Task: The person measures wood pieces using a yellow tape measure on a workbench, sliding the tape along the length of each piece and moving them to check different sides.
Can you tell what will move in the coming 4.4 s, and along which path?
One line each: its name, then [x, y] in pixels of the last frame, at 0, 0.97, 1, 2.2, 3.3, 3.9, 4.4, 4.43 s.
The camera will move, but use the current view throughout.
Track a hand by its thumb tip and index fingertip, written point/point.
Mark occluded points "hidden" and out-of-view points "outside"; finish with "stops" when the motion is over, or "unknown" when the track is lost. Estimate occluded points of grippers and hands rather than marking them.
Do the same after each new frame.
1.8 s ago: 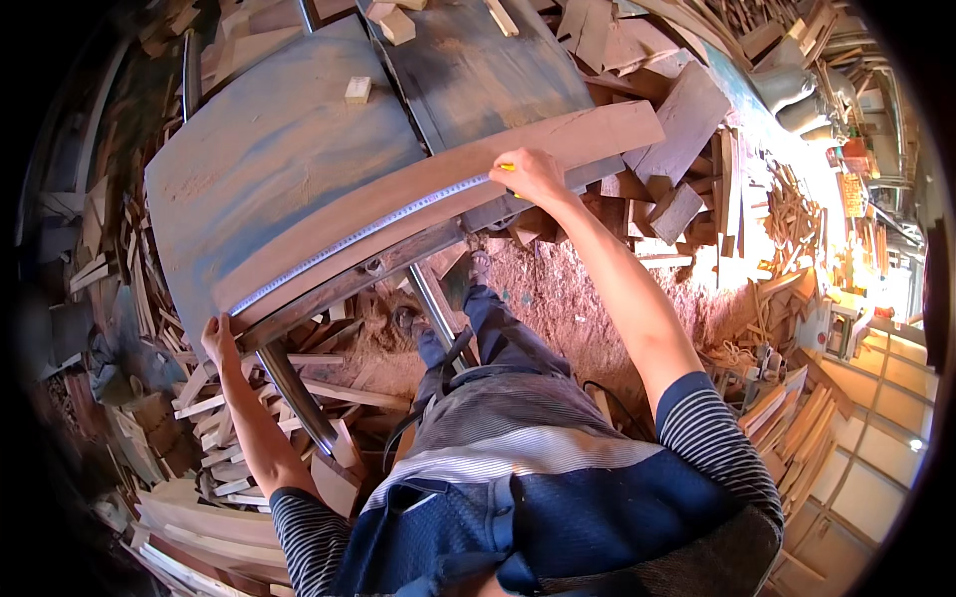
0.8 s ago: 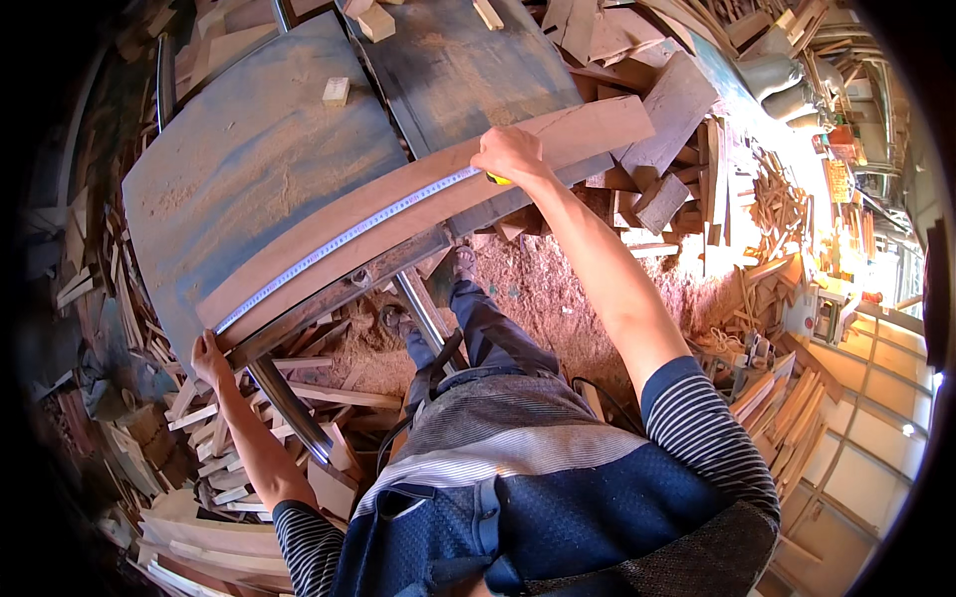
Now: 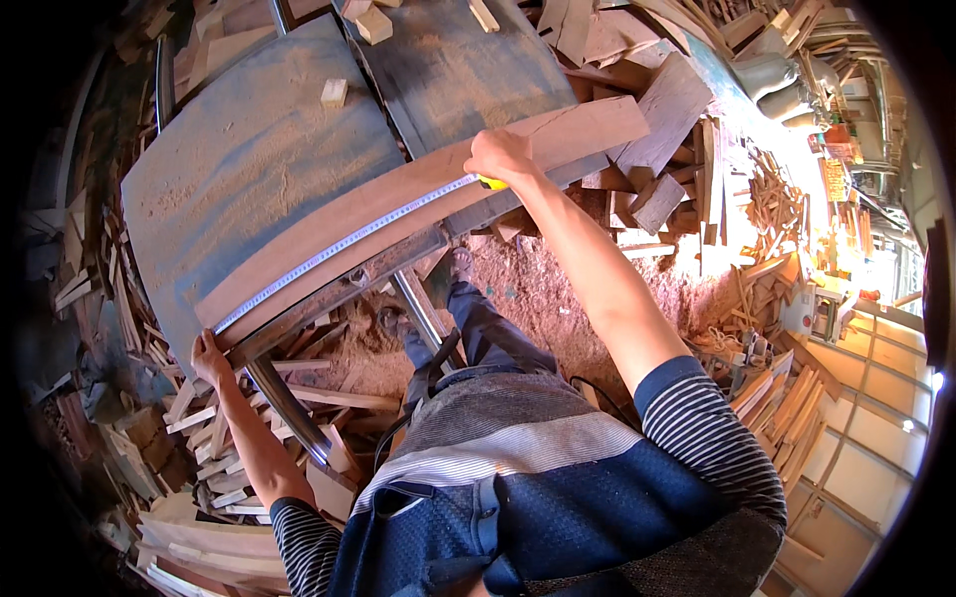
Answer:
long wooden plank: [403, 199] [403, 199] [403, 199] [418, 205] [374, 235] [379, 230] [394, 218] [395, 218]
yellow tape measure: [491, 181] [504, 354] [509, 352] [621, 165] hidden hidden hidden hidden
left hand: [204, 328]/[209, 332] [238, 312]/[238, 309] [258, 303]/[257, 298] [344, 291]/[317, 236] [338, 290]/[312, 241] [341, 290]/[315, 242] [334, 294]/[309, 244] [334, 293]/[309, 245]
right hand: [477, 163]/[482, 157] [474, 348]/[471, 338] [478, 347]/[474, 337] [614, 137]/[623, 134] [509, 199]/[467, 145] stops

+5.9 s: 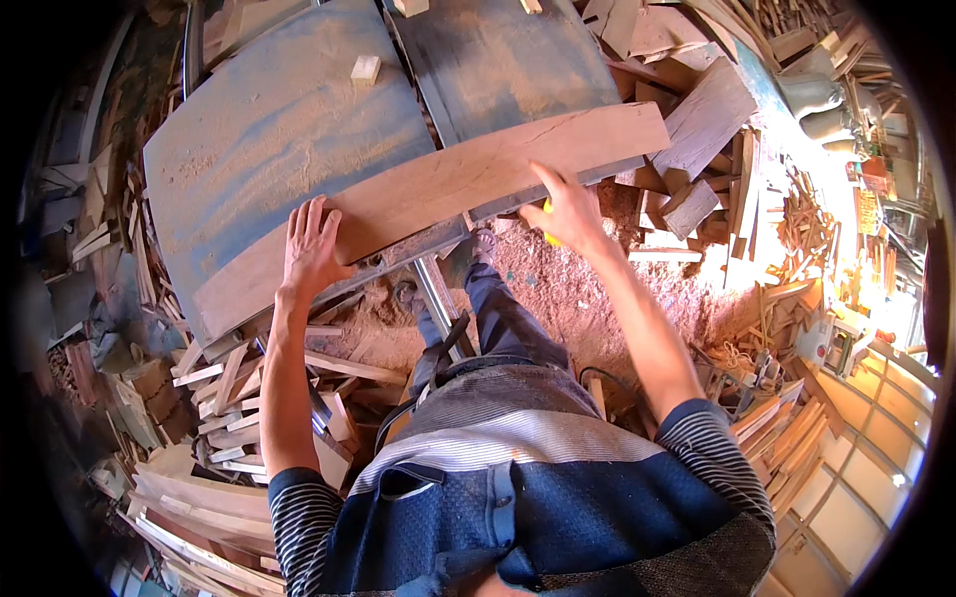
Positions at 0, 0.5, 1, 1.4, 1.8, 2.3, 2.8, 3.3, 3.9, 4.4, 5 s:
yellow tape measure: [551, 228] [536, 365] [540, 352] [553, 351] [556, 340] [565, 340] [576, 317] [579, 289] [583, 300] [591, 304] hidden
left hand: [344, 264]/[335, 216] [347, 261]/[338, 210] [359, 278]/[332, 252] [415, 377]/[389, 365] [421, 354]/[394, 341] [385, 259]/[343, 211] [384, 250]/[346, 196] [384, 251]/[346, 200] [384, 248]/[348, 195] stops
right hand: [527, 215]/[535, 165] [520, 337]/[520, 339] [521, 331]/[522, 325] [537, 345]/[535, 339] [543, 336]/[541, 330] [550, 357]/[555, 335] [562, 323]/[567, 305] [566, 290]/[572, 282] [573, 292]/[577, 293] [582, 298]/[585, 300] [583, 297]/[586, 299]

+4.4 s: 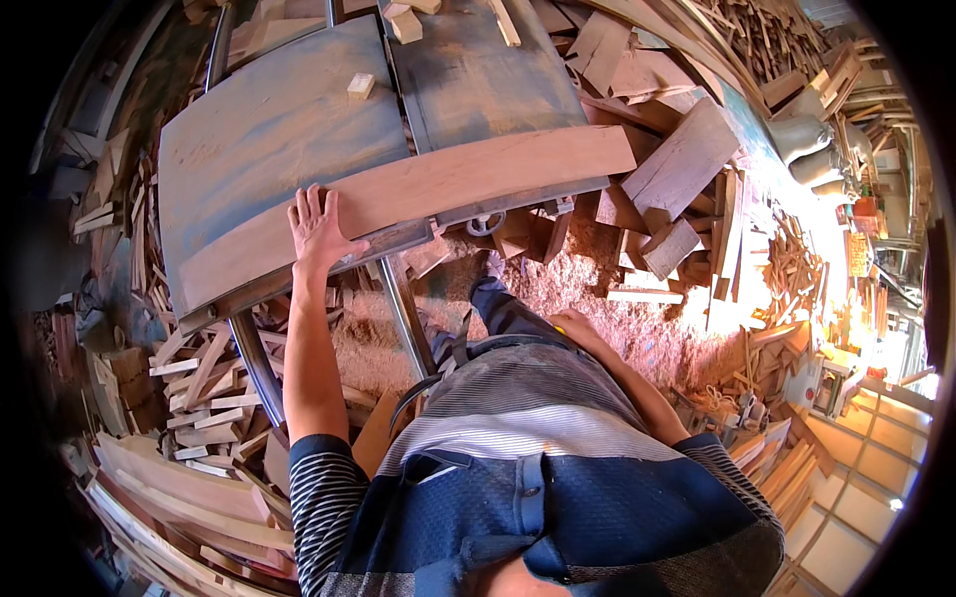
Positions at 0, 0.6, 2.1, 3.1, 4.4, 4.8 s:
yellow tape measure: [559, 328] hidden hidden hidden [523, 299] [528, 290]
left hand: [360, 246]/[333, 192] [361, 245]/[334, 190] [368, 245]/[338, 191] [361, 245]/[333, 193] [501, 289]/[506, 296] [504, 279]/[512, 283]
right hand: [549, 320]/[553, 324] [550, 319]/[554, 323] [554, 315]/[558, 323] [548, 319]/[554, 325] [519, 297]/[507, 285] [524, 290]/[511, 277]

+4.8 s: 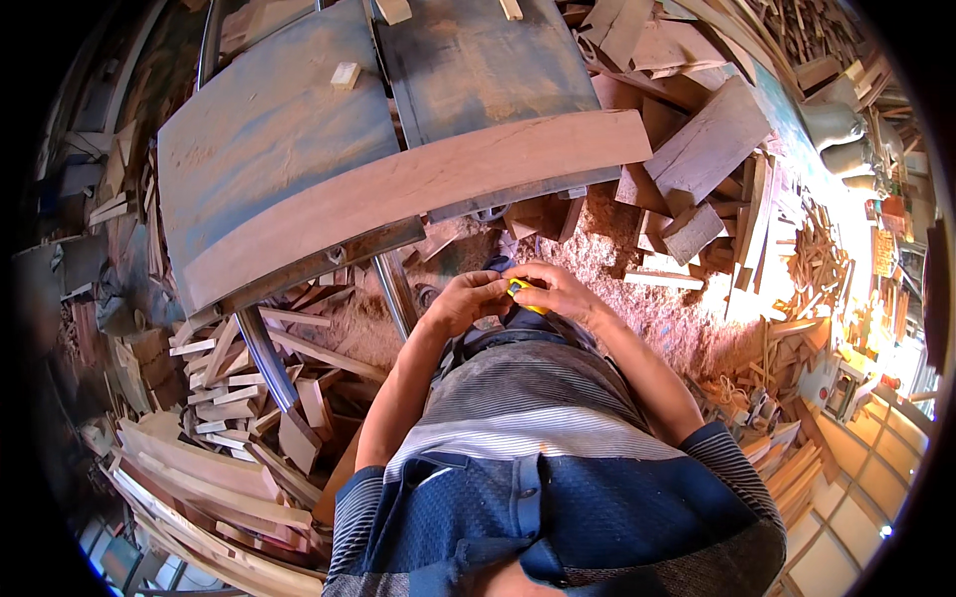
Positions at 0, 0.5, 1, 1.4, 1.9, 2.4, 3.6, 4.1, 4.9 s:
long wooden plank: [400, 187] [400, 187] [400, 187] [400, 187] [400, 187] [400, 187] [400, 187] [406, 202] [404, 164]
yellow tape measure: [524, 293] [652, 209] [649, 150] [654, 151] [642, 145] [640, 142] [649, 205] [652, 178] [651, 135]
left hand: [499, 280]/[509, 282] [421, 204]/[426, 212] [402, 195]/[403, 207] [402, 193]/[402, 205] [404, 193]/[402, 205] [405, 192]/[403, 204] [411, 229]/[391, 194] [386, 242]/[367, 198] [349, 181]/[354, 152]
right hand: [517, 296]/[506, 278] [649, 225]/[639, 196] [652, 159]/[637, 136] [654, 163]/[643, 142] [641, 145]/[641, 142] [637, 143]/[644, 143] [641, 178]/[635, 173] [641, 141]/[640, 153] [633, 133]/[651, 102]

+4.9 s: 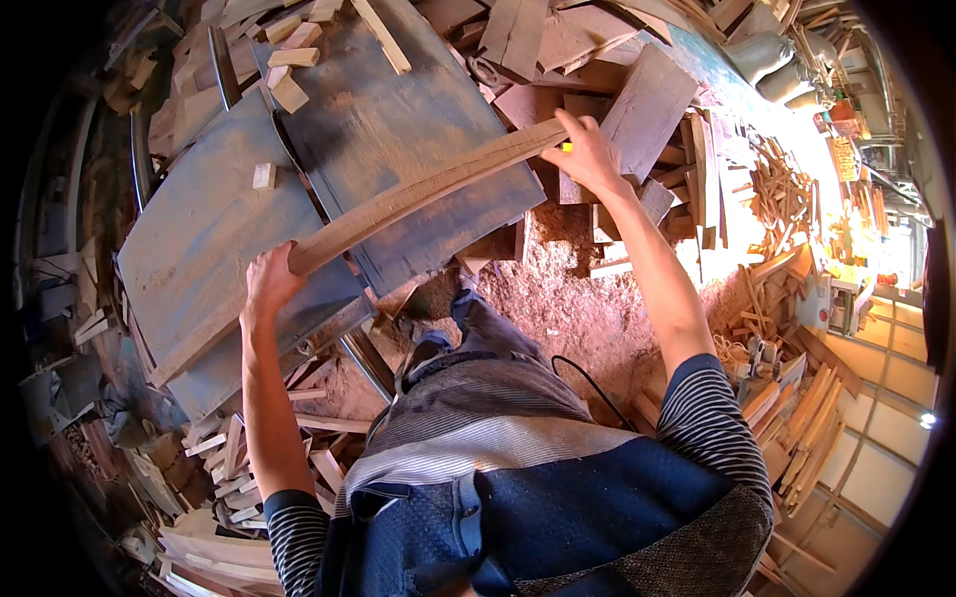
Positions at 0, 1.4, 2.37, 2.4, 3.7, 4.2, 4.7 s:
long wooden plank: [351, 228] [353, 224] [358, 238] [358, 239] [363, 236] [364, 245] [369, 234]
yellow tape measure: [568, 148] hidden hidden hidden hidden [567, 205] [581, 182]
left hand: [297, 276]/[294, 247] [297, 274]/[293, 240] [306, 283]/[306, 259] [307, 284]/[306, 259] [303, 283]/[304, 261] [308, 297]/[310, 270] [298, 291]/[301, 263]
right hand: [548, 152]/[560, 113] [514, 161]/[520, 141] [526, 181]/[528, 159] [527, 182]/[529, 159] [524, 178]/[524, 155] [545, 176]/[555, 156] [577, 141]/[571, 148]

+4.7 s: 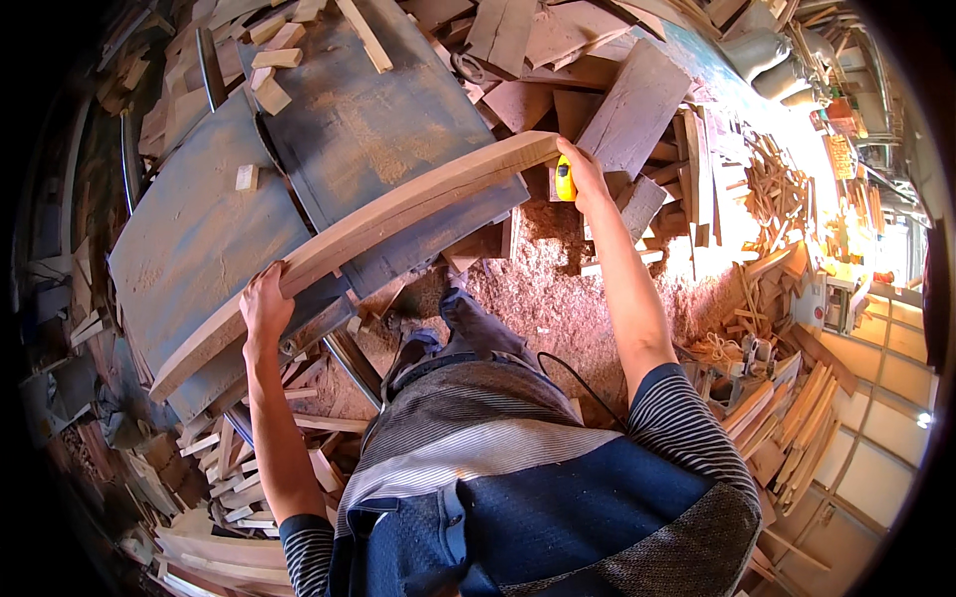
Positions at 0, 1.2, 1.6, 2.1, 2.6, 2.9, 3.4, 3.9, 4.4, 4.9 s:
long wooden plank: [351, 236] [384, 263] [379, 257] [371, 265] [376, 272] [372, 275] [379, 281] [385, 288] [370, 299] [362, 302]
yellow tape measure: [565, 179] [614, 235] [604, 217] [551, 221] [556, 234] [557, 234] [578, 240] [576, 246] [581, 242] [584, 234]
left hand: [280, 295]/[283, 266] [306, 308]/[288, 286] [300, 324]/[262, 313] [327, 306]/[302, 294] [329, 320]/[316, 304] [329, 318]/[317, 303] [337, 332]/[331, 323] [344, 343]/[340, 337] [346, 341]/[342, 333] [341, 341]/[338, 325]
right hand: [560, 138]/[555, 145] [614, 190]/[597, 171] [580, 186]/[588, 143] [539, 194]/[549, 170] [539, 203]/[549, 179] [542, 204]/[552, 178] [570, 199]/[568, 202] [574, 208]/[569, 214] [578, 205]/[571, 208] [576, 193]/[575, 200]

